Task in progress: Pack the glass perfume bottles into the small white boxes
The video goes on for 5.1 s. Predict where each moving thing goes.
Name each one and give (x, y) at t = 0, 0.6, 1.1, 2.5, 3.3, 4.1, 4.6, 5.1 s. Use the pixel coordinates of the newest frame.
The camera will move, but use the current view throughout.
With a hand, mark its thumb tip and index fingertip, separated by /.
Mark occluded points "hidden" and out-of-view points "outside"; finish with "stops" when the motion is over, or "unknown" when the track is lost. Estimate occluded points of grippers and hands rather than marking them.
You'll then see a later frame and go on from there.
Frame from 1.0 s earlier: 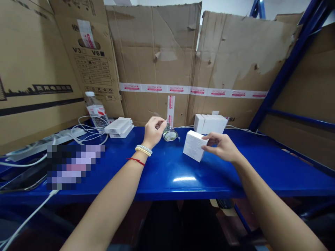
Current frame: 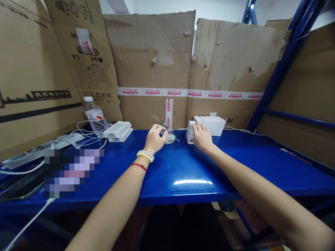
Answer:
small white box: (192, 132) (190, 126) (193, 124) stops
round glass perfume bottle: (170, 138) (170, 138) (170, 137) (165, 138) (168, 139) (169, 140) (170, 140) (176, 143)
small spray pump with tube: hidden (180, 142) (180, 142) (180, 142) (180, 142) (180, 142) (185, 135) (176, 133)
left hand: (166, 131)/(167, 132) (169, 133)/(169, 133) (162, 133)/(165, 130) (160, 138)/(161, 131) (163, 139)/(164, 133) (165, 140)/(165, 134) (167, 141)/(167, 135) (173, 144)/(174, 138)
right hand: (193, 138)/(193, 126) (194, 130)/(192, 120) (178, 136)/(176, 131) (176, 143)/(173, 138) (186, 141)/(182, 139) (183, 142)/(180, 137) (180, 133)/(179, 133) (178, 132)/(176, 129)

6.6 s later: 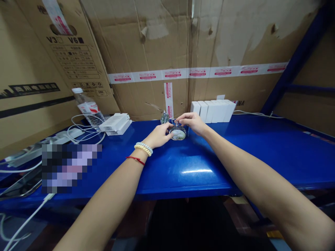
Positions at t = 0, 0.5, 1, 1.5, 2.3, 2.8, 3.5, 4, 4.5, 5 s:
silver perfume cap: hidden hidden hidden hidden hidden (188, 126) (180, 114) (175, 119) (175, 121) (175, 123)
right hand: (179, 123)/(176, 121) (177, 123)/(176, 121) (174, 127)/(175, 123) (171, 130)/(173, 123) (187, 123)/(183, 117) (188, 130)/(184, 124) (180, 116)/(182, 110) (176, 121)/(175, 116) (176, 123)/(173, 118) (175, 125)/(174, 121)

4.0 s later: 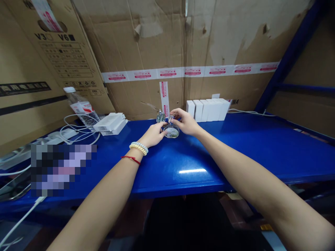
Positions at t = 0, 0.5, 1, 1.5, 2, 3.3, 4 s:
left hand: (167, 132)/(168, 124) (167, 132)/(169, 124) (167, 132)/(168, 124) (167, 132)/(169, 124) (168, 131)/(169, 124) (168, 134)/(168, 123) (116, 122)/(101, 118)
right hand: (172, 121)/(170, 115) (171, 122)/(169, 117) (171, 124)/(169, 120) (173, 124)/(169, 120) (174, 128)/(168, 119) (175, 131)/(169, 113) (174, 133)/(172, 126)

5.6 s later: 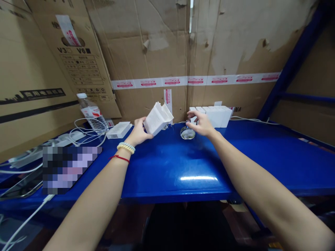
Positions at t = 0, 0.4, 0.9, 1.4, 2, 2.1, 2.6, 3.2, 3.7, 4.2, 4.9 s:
small white box: (157, 119) (164, 128) (168, 129) (167, 131) (167, 133) (168, 132) (169, 133) (165, 133) (167, 132) (166, 136) (164, 134)
left hand: (154, 135)/(147, 118) (163, 140)/(158, 122) (162, 141)/(159, 123) (162, 139)/(159, 122) (163, 139)/(161, 122) (163, 139)/(161, 122) (163, 140)/(162, 123) (170, 140)/(170, 132) (166, 145)/(168, 133) (161, 139)/(167, 130) (159, 128)/(161, 123)
right hand: (187, 124)/(186, 115) (180, 125)/(180, 124) (175, 127)/(180, 129) (171, 133)/(181, 133) (169, 137)/(175, 134) (168, 139)/(175, 135) (168, 137)/(172, 136) (174, 130)/(176, 135) (174, 124)/(175, 115) (170, 128)/(170, 126) (171, 125)/(169, 126)

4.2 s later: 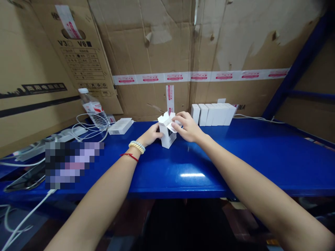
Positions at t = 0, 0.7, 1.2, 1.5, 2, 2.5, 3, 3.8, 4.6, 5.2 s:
left hand: (162, 136)/(168, 127) (161, 125)/(163, 119) (162, 121)/(160, 121) (159, 120)/(156, 110) (161, 121)/(159, 114) (164, 124)/(161, 117) (163, 124)/(161, 120) (159, 123)/(160, 119) (160, 122)/(162, 118) (161, 123)/(159, 126)
right hand: (172, 124)/(171, 123) (173, 122)/(171, 123) (184, 115)/(180, 114) (191, 110)/(189, 114) (185, 118)/(188, 122) (186, 130)/(187, 127) (186, 132)/(188, 126) (185, 130)/(187, 129) (182, 131)/(187, 130) (181, 128)/(186, 132)

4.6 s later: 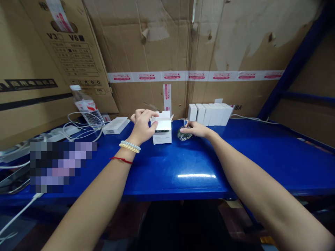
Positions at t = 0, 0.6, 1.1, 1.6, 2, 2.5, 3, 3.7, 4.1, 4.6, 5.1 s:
round glass perfume bottle: (184, 134) (184, 134) (183, 136) (182, 136) (182, 136) (183, 135) (181, 140) stops
left hand: (156, 122)/(158, 118) (157, 123)/(155, 125) (157, 123)/(155, 126) (159, 123)/(157, 123) (158, 123)/(155, 116) (159, 124)/(156, 117) (161, 124)/(153, 117) (159, 119)/(160, 119) (159, 122)/(155, 112) (161, 130)/(158, 114) (161, 132)/(157, 124)
right hand: (179, 131)/(184, 130) (177, 128)/(183, 132) (183, 134)/(178, 131) (178, 130)/(186, 130) (182, 134)/(181, 131) (183, 137)/(181, 135) (182, 115)/(186, 113) (159, 131)/(167, 126) (165, 132)/(170, 126) (165, 133)/(167, 122) (181, 121)/(181, 112)

